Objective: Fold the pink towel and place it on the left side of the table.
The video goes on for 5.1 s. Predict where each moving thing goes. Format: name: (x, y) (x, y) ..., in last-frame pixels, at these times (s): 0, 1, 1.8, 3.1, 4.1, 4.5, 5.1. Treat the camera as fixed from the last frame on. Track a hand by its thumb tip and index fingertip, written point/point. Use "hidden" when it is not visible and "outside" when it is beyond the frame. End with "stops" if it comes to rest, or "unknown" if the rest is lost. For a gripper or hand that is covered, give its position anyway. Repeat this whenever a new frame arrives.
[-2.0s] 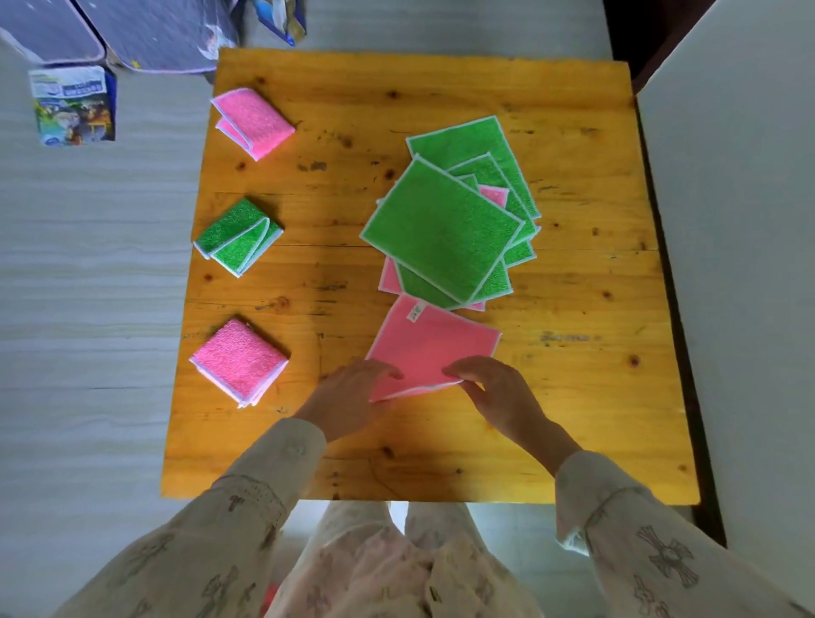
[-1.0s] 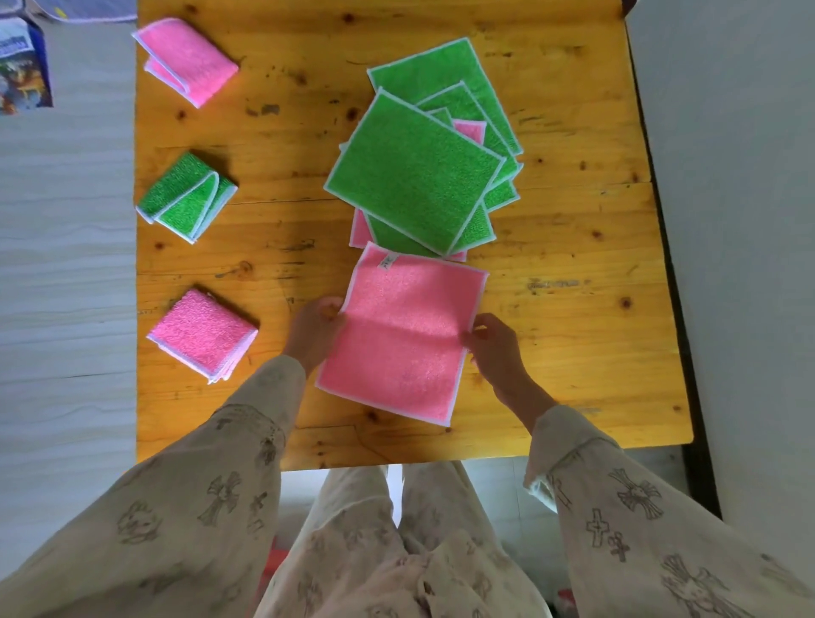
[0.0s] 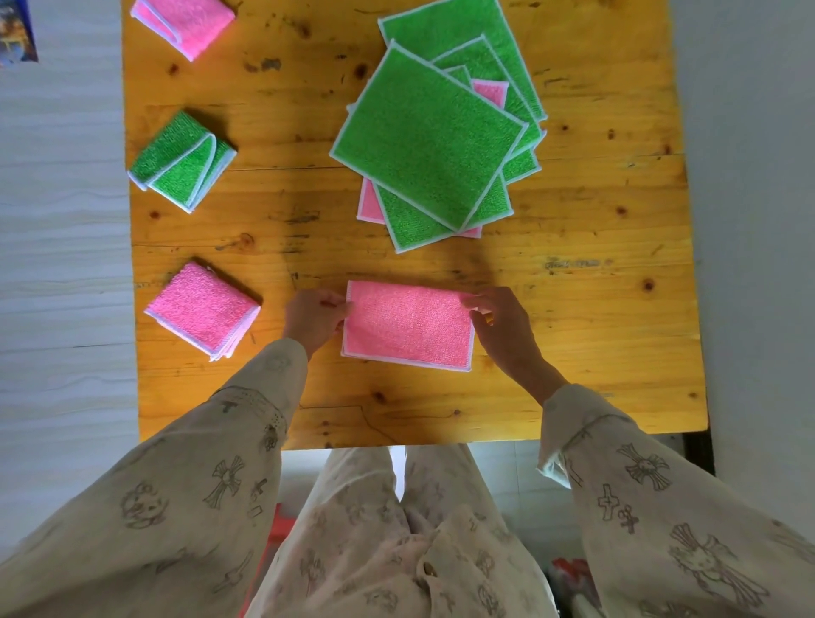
left hand: (353, 305)/(351, 304) (399, 334)/(411, 297) (379, 316)/(374, 273) (404, 326)/(421, 304) (406, 339)/(408, 302) (399, 363)/(387, 320) (391, 348)/(389, 302)
right hand: (476, 309)/(463, 301) (425, 333)/(430, 298) (420, 338)/(418, 303) (439, 290)/(436, 288) (441, 307)/(416, 275) (441, 317)/(421, 280) (460, 338)/(435, 309)

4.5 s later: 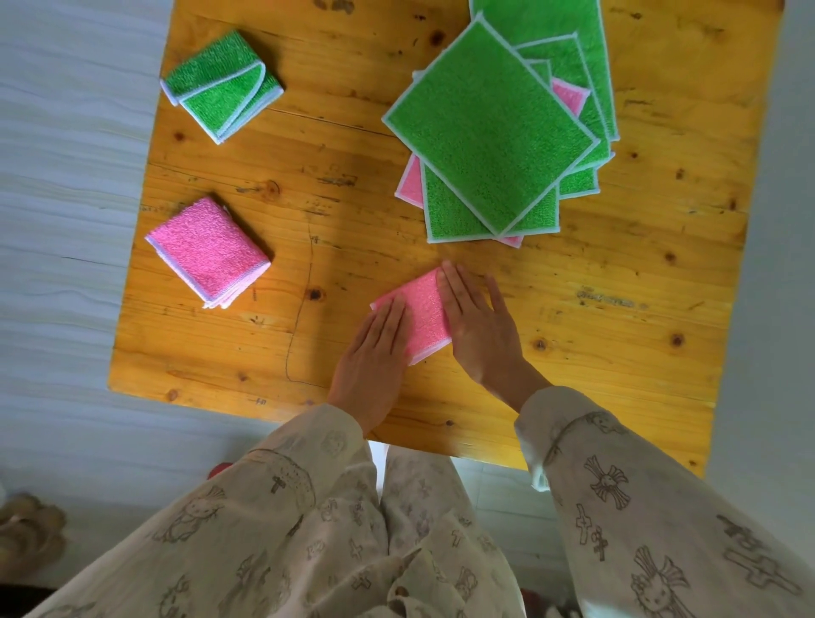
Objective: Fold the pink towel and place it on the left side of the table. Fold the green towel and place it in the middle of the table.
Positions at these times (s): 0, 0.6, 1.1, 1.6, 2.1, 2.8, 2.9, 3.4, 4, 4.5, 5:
pink towel: (416, 315) (419, 315) (427, 315) (361, 341) (273, 359) (287, 371) (289, 373) (299, 382) stops
green towel: (490, 125) (490, 125) (490, 125) (490, 125) (490, 125) (493, 129) (492, 127) (494, 197) (456, 300) (498, 282) (446, 266)
left hand: (402, 358)/(400, 310) (398, 340)/(409, 291) (393, 330)/(414, 296) (335, 362)/(338, 310) (234, 389)/(252, 337) (387, 248)/(416, 211) (397, 238)/(426, 200) (430, 263)/(445, 234) (433, 330)/(443, 321) (460, 269)/(465, 262) (408, 203)/(422, 195)
right hand: (456, 320)/(446, 277) (474, 347)/(453, 311) (469, 346)/(463, 303) (402, 339)/(387, 351) (307, 346)/(308, 343) (485, 226)/(500, 194) (483, 225)/(502, 192) (514, 300)/(503, 272) (499, 368)/(495, 347) (569, 250)/(561, 236) (495, 211)/(486, 198)

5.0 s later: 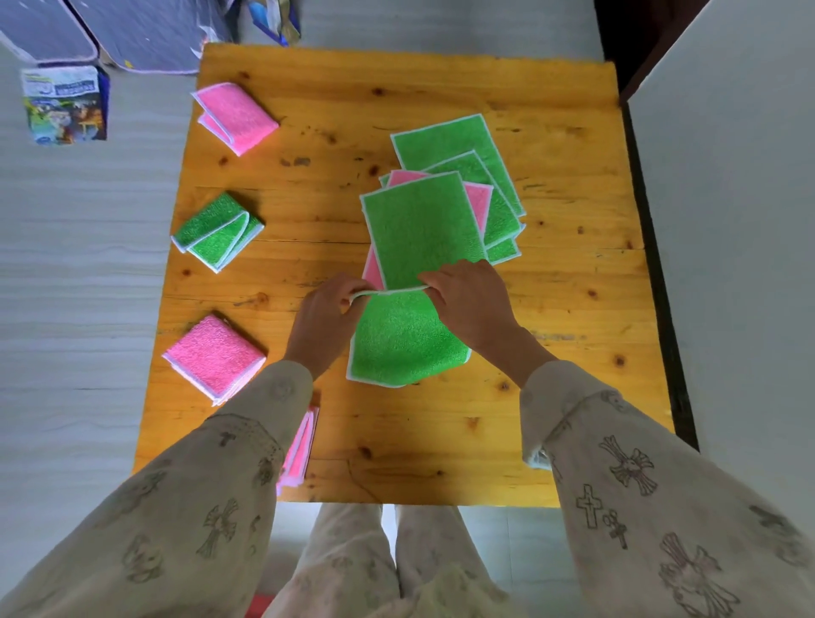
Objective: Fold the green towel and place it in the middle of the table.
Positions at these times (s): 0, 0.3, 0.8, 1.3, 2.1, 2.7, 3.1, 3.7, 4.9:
green towel: (405, 334) (394, 342) (401, 347) (401, 353) (397, 357) (388, 356) (395, 371) (395, 373) (369, 370)
left hand: (363, 293)/(374, 285) (340, 370)/(356, 358) (371, 349)/(371, 328) (363, 344)/(383, 319) (391, 371)/(395, 333) (364, 371)/(357, 330) (376, 346)/(369, 335) (392, 344)/(390, 338) (324, 350)/(340, 343)
right hand: (431, 287)/(423, 279) (445, 371)/(426, 358) (446, 339)/(454, 319) (445, 347)/(452, 357) (440, 361)/(439, 338) (418, 367)/(434, 334) (436, 375)/(430, 333) (426, 376)/(421, 366) (372, 370)/(373, 361)

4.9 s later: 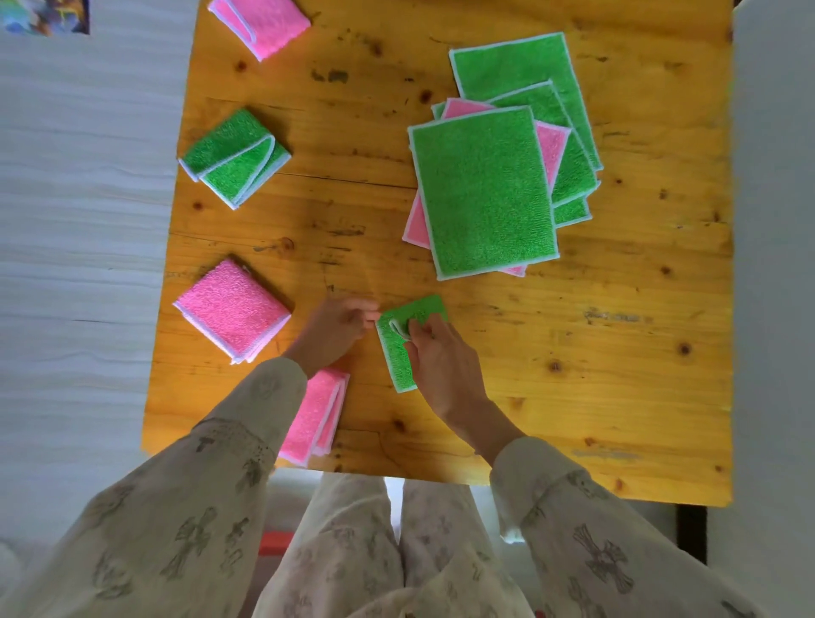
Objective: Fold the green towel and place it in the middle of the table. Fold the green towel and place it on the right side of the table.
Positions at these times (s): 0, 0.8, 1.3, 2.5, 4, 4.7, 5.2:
green towel: (413, 340) (407, 340) (410, 342) (420, 342) (444, 417) stops
green towel: (484, 192) (484, 192) (484, 192) (484, 192) (484, 192) (453, 267) (455, 292)
left hand: (360, 312)/(376, 305) (379, 310)/(385, 303) (387, 345)/(399, 310) (409, 360)/(403, 308) (433, 285)/(451, 245) (422, 323)/(422, 318) (404, 252)/(400, 251)
right hand: (415, 340)/(414, 328) (415, 360)/(408, 333) (412, 359)/(414, 320) (450, 392)/(444, 346) (495, 286)/(498, 248) (514, 315)/(507, 314) (525, 271)/(549, 236)

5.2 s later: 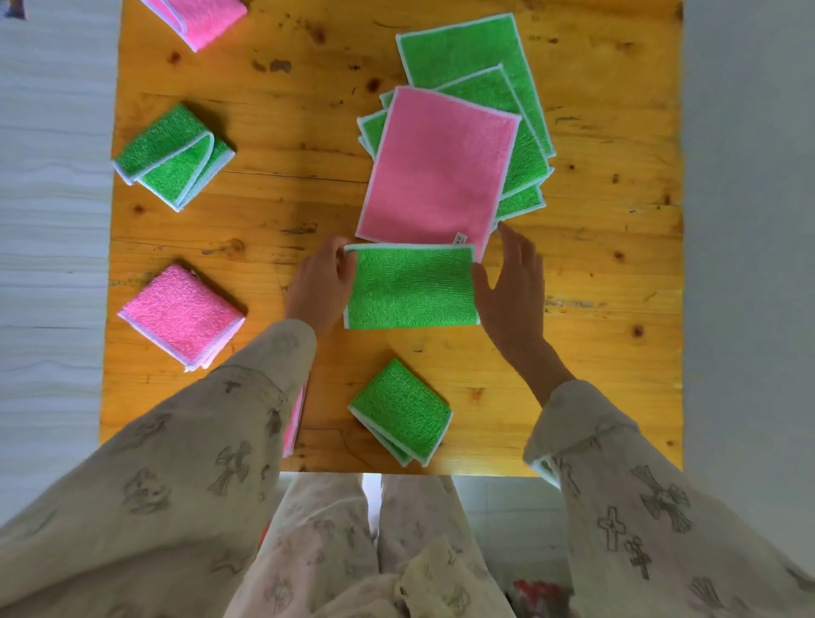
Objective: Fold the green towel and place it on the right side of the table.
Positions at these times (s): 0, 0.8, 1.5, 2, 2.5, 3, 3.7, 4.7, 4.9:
green towel: (411, 287) (410, 292) (401, 270) (427, 283) (431, 288) (425, 287) (420, 286) (428, 288) (430, 289)
left hand: (355, 250)/(352, 249) (383, 328)/(385, 283) (346, 278)/(339, 269) (404, 333)/(429, 304) (394, 322)/(419, 285) (396, 320)/(424, 278) (406, 338)/(410, 298) (381, 347)/(419, 309) (391, 326)/(415, 300)
right hand: (476, 264)/(498, 227) (418, 343)/(424, 310) (412, 330)/(411, 304) (447, 271)/(443, 282) (456, 279)/(457, 282) (454, 288)/(437, 250) (421, 308)/(413, 253) (451, 344)/(427, 298) (447, 326)/(429, 299)

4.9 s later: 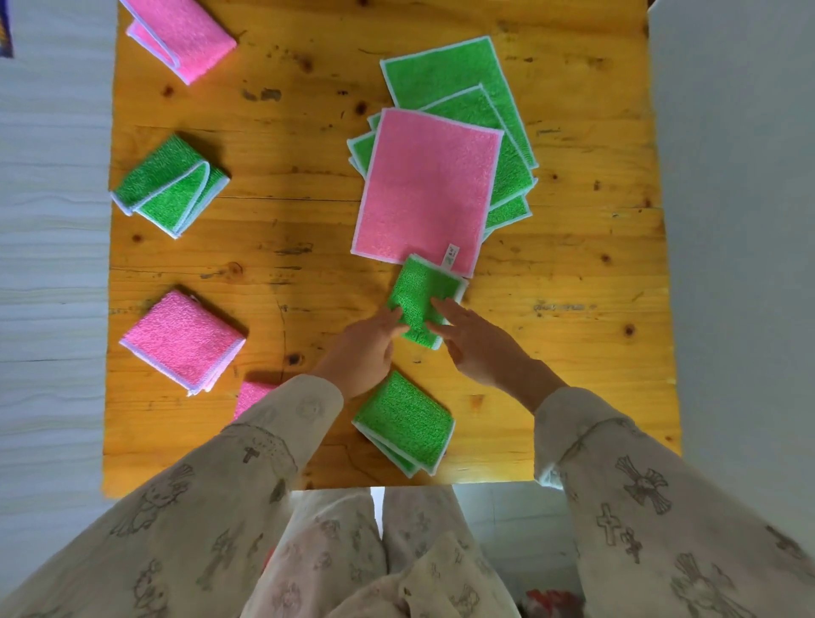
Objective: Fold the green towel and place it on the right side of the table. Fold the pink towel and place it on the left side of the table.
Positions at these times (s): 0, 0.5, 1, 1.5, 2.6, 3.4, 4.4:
green towel: (425, 301) (431, 307) (496, 371) (526, 407) stops
left hand: (389, 339)/(411, 313) (403, 330)/(426, 289) (468, 406)/(490, 371) (510, 456)/(521, 417) (616, 440)/(624, 432) (774, 369)/(780, 353) (616, 247)/(588, 238)
right hand: (444, 336)/(425, 311) (459, 332)/(454, 326) (523, 384)/(525, 374) (560, 417)/(558, 403) (707, 461)/(696, 438) outside (649, 117)/(612, 127)

